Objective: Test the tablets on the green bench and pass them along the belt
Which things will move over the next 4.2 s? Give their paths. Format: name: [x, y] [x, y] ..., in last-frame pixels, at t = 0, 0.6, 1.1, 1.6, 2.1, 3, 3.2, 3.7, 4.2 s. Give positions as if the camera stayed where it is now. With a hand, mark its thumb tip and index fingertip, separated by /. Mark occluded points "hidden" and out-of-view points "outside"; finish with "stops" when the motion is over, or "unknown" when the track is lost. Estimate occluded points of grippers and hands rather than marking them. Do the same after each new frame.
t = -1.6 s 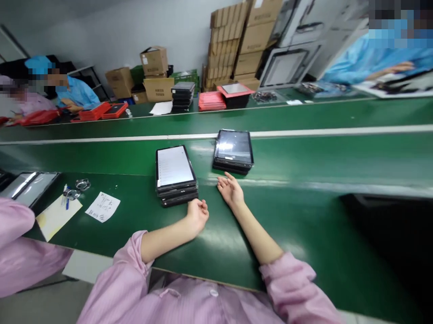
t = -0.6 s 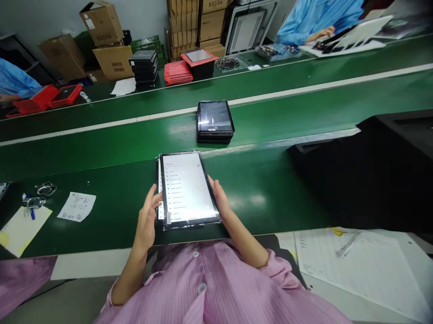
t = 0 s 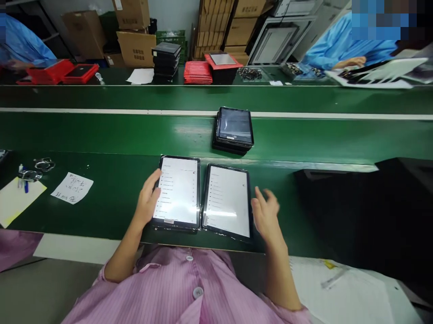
black tablet: [178, 191] [171, 191] [122, 193] [130, 189] stops
left hand: [161, 188]/[163, 175] [140, 184]/[153, 177] [92, 188]/[107, 184] [119, 189]/[116, 179] [110, 183]/[118, 177] [115, 184]/[117, 178] [120, 182]/[117, 178] [117, 180]/[116, 178] [112, 176]/[117, 177]
right hand: [255, 198]/[254, 186] [199, 200]/[202, 176] [140, 207]/[136, 189] [196, 209]/[193, 197] [194, 213]/[192, 198] [218, 211]/[220, 198] [204, 209]/[205, 196] [183, 205]/[184, 189] [196, 200]/[198, 185]

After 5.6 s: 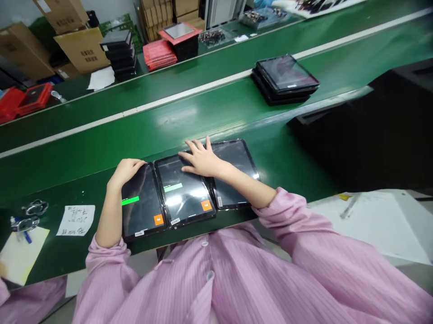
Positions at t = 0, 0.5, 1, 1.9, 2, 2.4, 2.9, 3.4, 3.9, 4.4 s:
left hand: [145, 165]/[147, 167] [145, 164]/[147, 167] [146, 170]/[148, 166] [154, 155]/[153, 165] [155, 152]/[152, 166] [160, 150]/[150, 167] [194, 146]/[190, 154] [195, 136]/[186, 153] [206, 160]/[212, 142] [204, 160]/[209, 143]
right hand: [182, 170]/[180, 157] [219, 154]/[216, 148] [209, 164]/[205, 155] [249, 138]/[242, 130] [253, 130]/[243, 126] [252, 132]/[241, 130] [252, 131]/[240, 131] [246, 135]/[241, 142] [246, 136]/[240, 143] [244, 138]/[239, 135]

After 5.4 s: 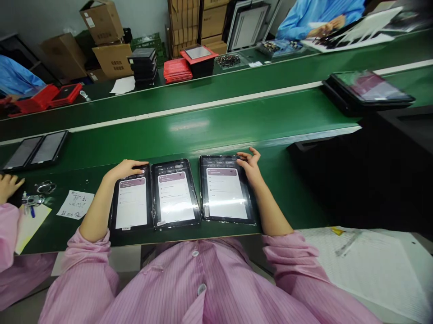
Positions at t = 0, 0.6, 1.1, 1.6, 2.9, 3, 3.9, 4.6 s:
left hand: [142, 170]/[146, 162] [129, 208]/[137, 204] [133, 196]/[137, 187] [139, 199]/[143, 192] [149, 175]/[148, 164] [150, 174]/[147, 166] [178, 181]/[192, 172] [178, 181]/[190, 171]
right hand: [238, 161]/[247, 147] [185, 219]/[185, 195] [188, 194]/[186, 174] [195, 203]/[197, 193] [242, 172]/[241, 171] stops

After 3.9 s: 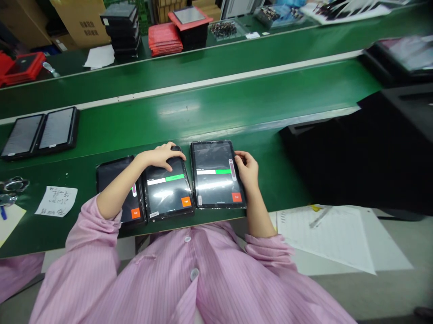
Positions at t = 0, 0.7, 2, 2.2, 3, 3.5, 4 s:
left hand: [171, 170]/[185, 159] [171, 170]/[183, 159] [109, 188]/[106, 181] [90, 208]/[89, 202] [108, 219]/[94, 199] [111, 188]/[106, 177] [137, 160]/[133, 154]
right hand: [236, 157]/[234, 154] [236, 157]/[234, 154] [236, 157]/[234, 155] [240, 157]/[240, 154] [160, 226]/[155, 218] [206, 208]/[205, 208] [234, 151]/[233, 147]

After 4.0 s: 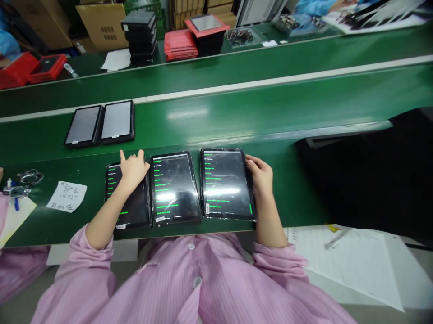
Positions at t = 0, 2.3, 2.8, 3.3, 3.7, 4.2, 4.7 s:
black tablet: [227, 184] [220, 189] hidden hidden hidden hidden hidden
black tablet: [128, 195] [122, 206] [173, 193] [202, 185] [233, 123] [244, 83] [244, 83]
black tablet: [84, 125] [84, 125] [84, 125] [84, 125] [84, 125] [84, 125] [129, 105]
black tablet: [117, 121] [117, 121] [117, 121] [117, 121] [117, 121] [117, 121] [171, 107]
left hand: [145, 161]/[142, 155] [102, 195]/[116, 192] [136, 173]/[148, 168] [166, 175]/[181, 172] [172, 130]/[181, 129] [127, 138]/[131, 133] [137, 137]/[135, 138]
right hand: [246, 159]/[244, 155] [240, 174]/[228, 182] [219, 174]/[218, 162] [218, 223]/[209, 224] [227, 167]/[229, 162] [188, 150]/[187, 145] [190, 129]/[190, 129]

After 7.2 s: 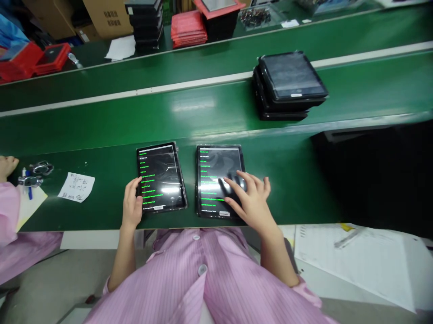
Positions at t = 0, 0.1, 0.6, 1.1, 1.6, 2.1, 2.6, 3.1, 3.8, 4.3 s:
left hand: [139, 195]/[142, 178] [141, 195]/[142, 178] [147, 189]/[143, 174] [167, 148]/[168, 139] [172, 147]/[174, 151] [174, 154]/[172, 152] [171, 150]/[172, 151] [168, 159]/[173, 150] [176, 143]/[178, 151] [173, 139]/[174, 150]
right hand: [226, 195]/[224, 179] [223, 195]/[221, 179] [218, 193]/[215, 174] [234, 132]/[227, 128] [230, 137]/[222, 138] [231, 146]/[223, 148] [243, 137]/[229, 146] [235, 141]/[225, 150] [249, 134]/[234, 143] [239, 137]/[236, 146]

